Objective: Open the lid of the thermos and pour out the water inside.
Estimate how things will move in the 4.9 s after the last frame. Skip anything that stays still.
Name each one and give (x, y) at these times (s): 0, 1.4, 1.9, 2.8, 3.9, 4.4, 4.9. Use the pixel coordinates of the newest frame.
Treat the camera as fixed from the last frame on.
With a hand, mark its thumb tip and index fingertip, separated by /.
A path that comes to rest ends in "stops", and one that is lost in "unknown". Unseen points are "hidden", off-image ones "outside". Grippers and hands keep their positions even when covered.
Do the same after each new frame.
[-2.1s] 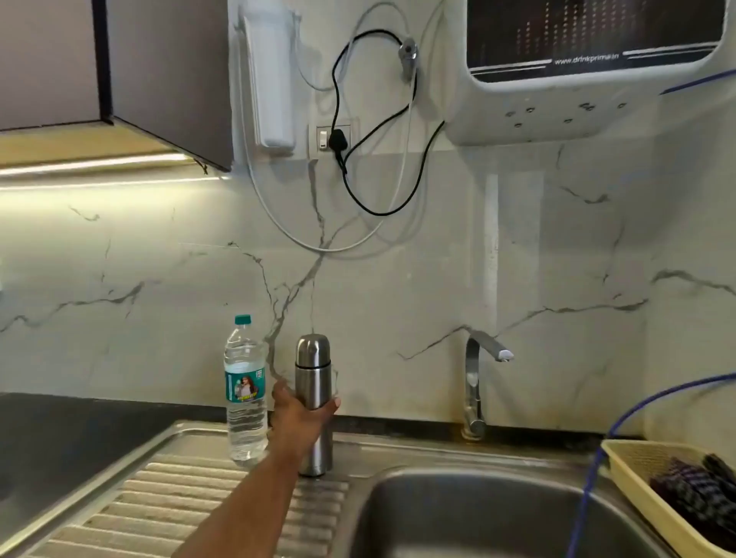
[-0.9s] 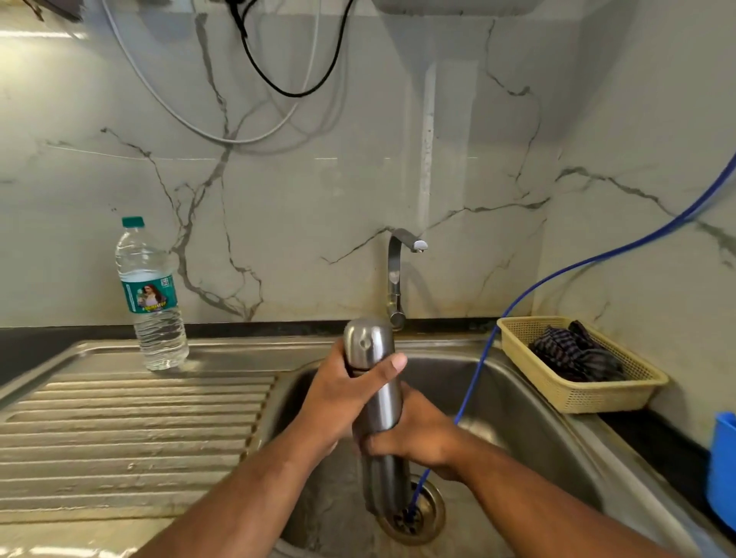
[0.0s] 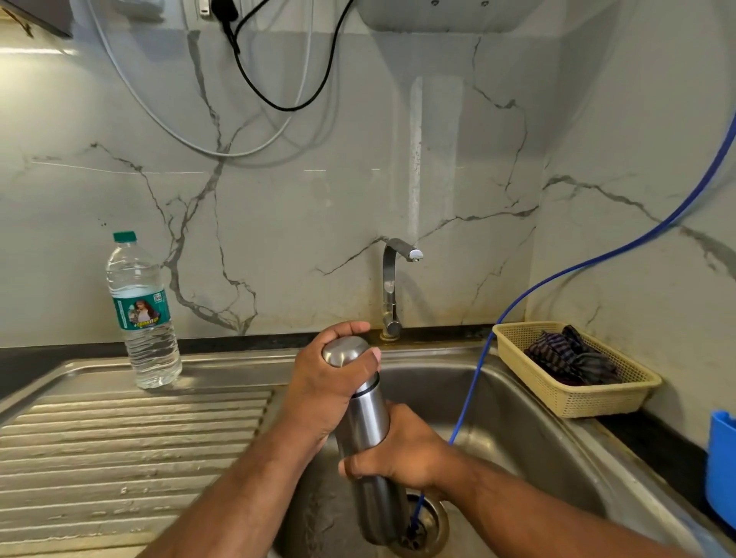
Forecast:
steel thermos body: (370, 454) (388, 432) (396, 431) (394, 433) (412, 418) stops
steel thermos cup lid: (348, 359) (373, 347) (378, 345) (362, 355) (362, 449) (365, 482) (357, 491)
left hand: (384, 351)/(369, 325) (379, 353)/(364, 307) (372, 379)/(369, 315) (390, 375)/(365, 325) (362, 471)/(357, 425) (361, 499)/(369, 454) (356, 497)/(367, 447)
right hand: (339, 471)/(352, 429) (351, 438)/(375, 392) (359, 435)/(381, 390) (360, 445)/(377, 391) (383, 424)/(404, 385) stops

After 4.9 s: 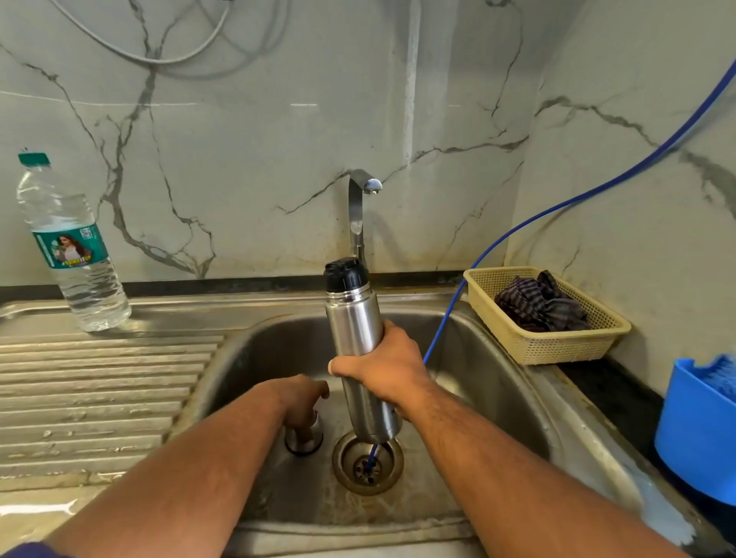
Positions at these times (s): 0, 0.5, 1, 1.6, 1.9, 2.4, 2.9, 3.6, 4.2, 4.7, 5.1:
steel thermos body: (363, 364) (359, 373) (351, 385) (349, 369) (350, 372) (330, 395) (343, 392) (343, 391) (342, 390) (332, 396) (333, 405)
black thermos stopper: (346, 274) (341, 276) (330, 282) (317, 277) (316, 284) (280, 304) (302, 302) (305, 302) (313, 297) (298, 298) (291, 305)
left hand: (311, 438)/(328, 391) (320, 251)/(346, 260) (357, 288)/(359, 255) (338, 264)/(325, 250) (335, 294)/(328, 259) (320, 294)/(281, 282) (318, 313)/(315, 276) (313, 321)/(319, 277) (319, 306)/(326, 271) (330, 302)/(316, 274) (333, 309)/(310, 282)
right hand: (330, 368)/(359, 328) (323, 376)/(354, 339) (314, 389)/(339, 348) (312, 371)/(342, 339) (316, 378)/(343, 338) (294, 405)/(319, 354) (307, 402)/(330, 354) (310, 406)/(329, 354) (309, 405)/(326, 356) (295, 413)/(313, 361) (299, 421)/(309, 373)

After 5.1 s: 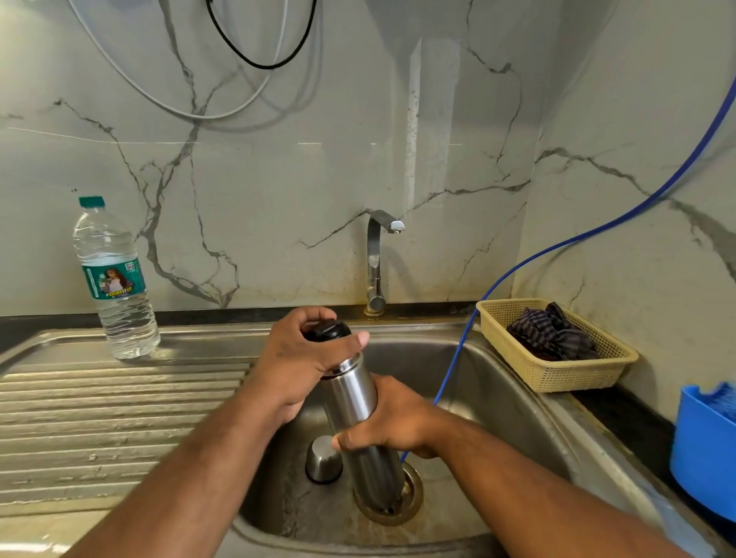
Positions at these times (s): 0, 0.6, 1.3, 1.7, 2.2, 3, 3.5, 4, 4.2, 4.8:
steel thermos body: (362, 430) (366, 425) (368, 429) (369, 422) (370, 422) (369, 410) (393, 382) (393, 381) (393, 382) (410, 390)
black thermos stopper: (328, 334) (331, 330) (335, 330) (347, 329) (347, 329) (325, 316) (319, 401) (300, 511) (300, 510) (306, 493)
left hand: (368, 338)/(343, 312) (369, 337)/(346, 302) (377, 337)/(342, 307) (369, 346)/(349, 294) (363, 352)/(362, 305) (327, 293)/(317, 296) (343, 407)/(327, 384) (321, 521)/(318, 484) (318, 524)/(315, 487) (325, 474)/(300, 454)
right hand: (332, 445)/(337, 399) (338, 442)/(341, 397) (340, 443)/(343, 398) (345, 439)/(346, 402) (345, 440)/(347, 399) (348, 439)/(350, 388) (368, 408)/(381, 362) (366, 407)/(379, 362) (368, 407)/(382, 362) (386, 416)/(400, 367)

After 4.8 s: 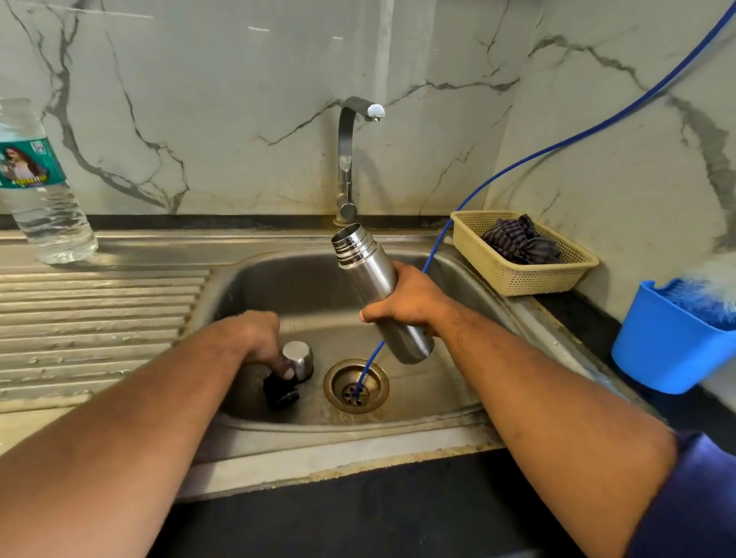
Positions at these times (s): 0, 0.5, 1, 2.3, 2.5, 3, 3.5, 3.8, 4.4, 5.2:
steel thermos body: (383, 295) (400, 298) (399, 296) (407, 293) (407, 292) (405, 291) (407, 290) (413, 291) (419, 293) (433, 291)
left hand: (297, 373)/(271, 356) (304, 328)/(288, 299) (300, 318)/(285, 291) (301, 315)/(289, 289) (301, 316)/(289, 291) (302, 317)/(290, 293) (303, 318)/(291, 292) (303, 318)/(291, 293) (305, 320)/(292, 293) (310, 320)/(300, 291)
right hand: (359, 319)/(373, 274) (383, 324)/(396, 277) (387, 329)/(398, 283) (395, 319)/(394, 273) (395, 318)/(394, 270) (395, 315)/(391, 266) (399, 311)/(392, 266) (405, 314)/(398, 269) (407, 314)/(405, 270) (419, 311)/(416, 266)

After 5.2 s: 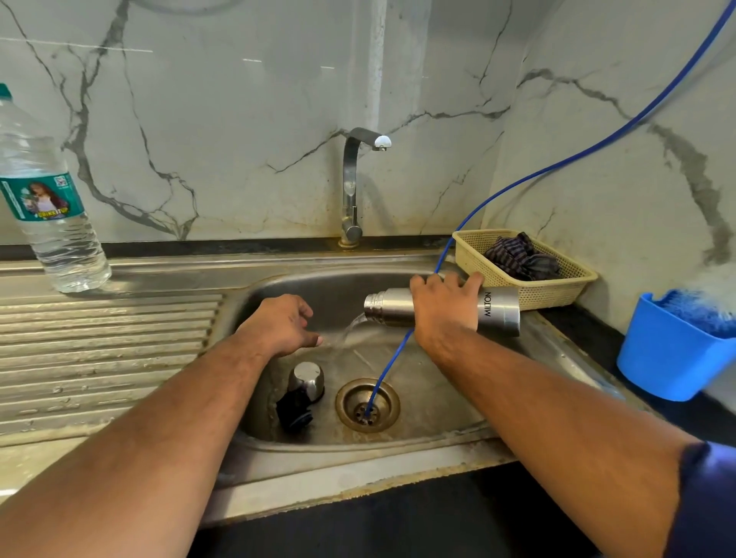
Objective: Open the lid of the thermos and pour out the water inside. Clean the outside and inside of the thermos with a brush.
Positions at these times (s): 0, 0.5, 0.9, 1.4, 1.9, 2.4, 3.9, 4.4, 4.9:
steel thermos body: (440, 308) (455, 286) (438, 243) (438, 167) (430, 173) (418, 191) (389, 306) (418, 298) (426, 327)
blue bottle brush: (711, 301) (711, 301) (711, 301) (711, 301) (711, 301) (711, 301) (711, 301) (711, 301) outside
right hand: (429, 329)/(423, 285) (436, 304)/(434, 275) (418, 281)/(416, 247) (442, 207)/(421, 174) (446, 202)/(419, 176) (453, 224)/(418, 200) (383, 318)/(383, 284) outside/(682, 235) outside/(714, 233)

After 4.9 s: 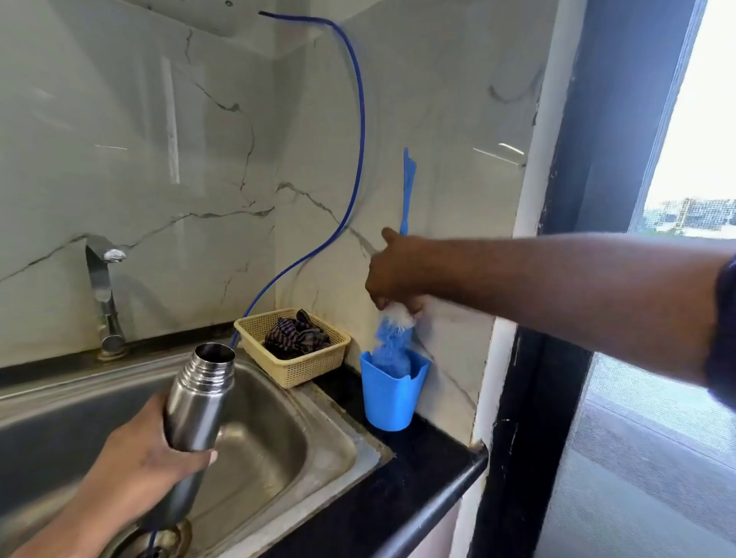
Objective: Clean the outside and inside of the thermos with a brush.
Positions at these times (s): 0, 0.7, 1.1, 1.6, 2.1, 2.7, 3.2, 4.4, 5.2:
steel thermos body: (189, 435) (180, 435) (174, 432) (172, 433) (169, 436) (157, 428) outside (12, 473) (10, 465)
blue bottle brush: (401, 282) (407, 306) (419, 250) (429, 239) (423, 235) (422, 204) (88, 322) (72, 404) (50, 426)
left hand: (216, 460)/(190, 400) (211, 460)/(178, 408) (207, 462)/(170, 409) (205, 458)/(169, 406) (202, 460)/(167, 408) (197, 433)/(161, 402) outside/(40, 408) outside/(57, 431) outside/(44, 434)
right hand: (420, 308)/(389, 302) (429, 339)/(398, 327) (432, 291)/(396, 272) (438, 284)/(402, 264) (430, 281)/(397, 261) (410, 255)/(398, 224) (127, 352)/(123, 305) (122, 411)/(105, 363) (119, 437)/(89, 391)

